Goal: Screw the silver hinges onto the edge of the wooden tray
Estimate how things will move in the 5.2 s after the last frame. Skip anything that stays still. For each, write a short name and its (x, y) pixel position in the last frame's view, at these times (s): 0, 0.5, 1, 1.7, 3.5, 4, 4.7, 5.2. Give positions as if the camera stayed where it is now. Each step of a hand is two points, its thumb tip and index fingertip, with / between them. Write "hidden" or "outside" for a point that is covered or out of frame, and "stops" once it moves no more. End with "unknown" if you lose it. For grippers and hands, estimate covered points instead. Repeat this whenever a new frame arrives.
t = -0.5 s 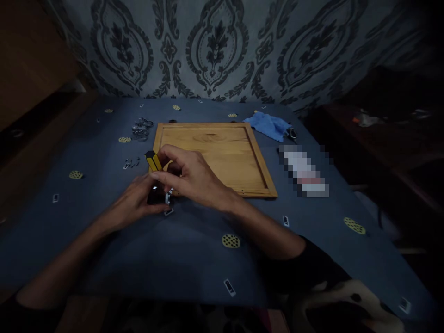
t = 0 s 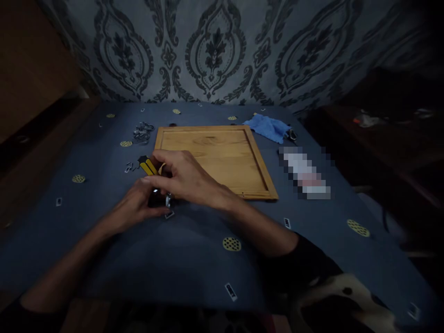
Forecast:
yellow and black screwdriver: (150, 168) (160, 162) (158, 166) (151, 169) (148, 169) (138, 166) (151, 164) (151, 166)
right hand: (141, 177)/(161, 176) (146, 169)/(163, 173) (144, 173)/(163, 175) (143, 179)/(161, 178) (140, 178)/(155, 178) (134, 175)/(147, 174) (147, 174)/(156, 176) (145, 176)/(158, 178)

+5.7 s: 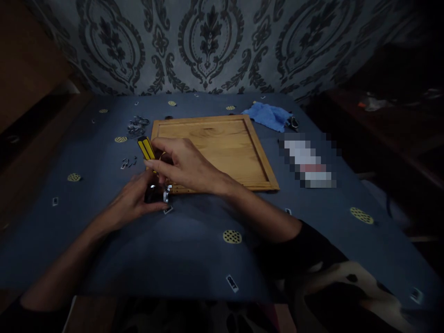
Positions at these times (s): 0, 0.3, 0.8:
right hand: (141, 161)/(157, 164) (140, 163)/(158, 165) (140, 169)/(150, 171)

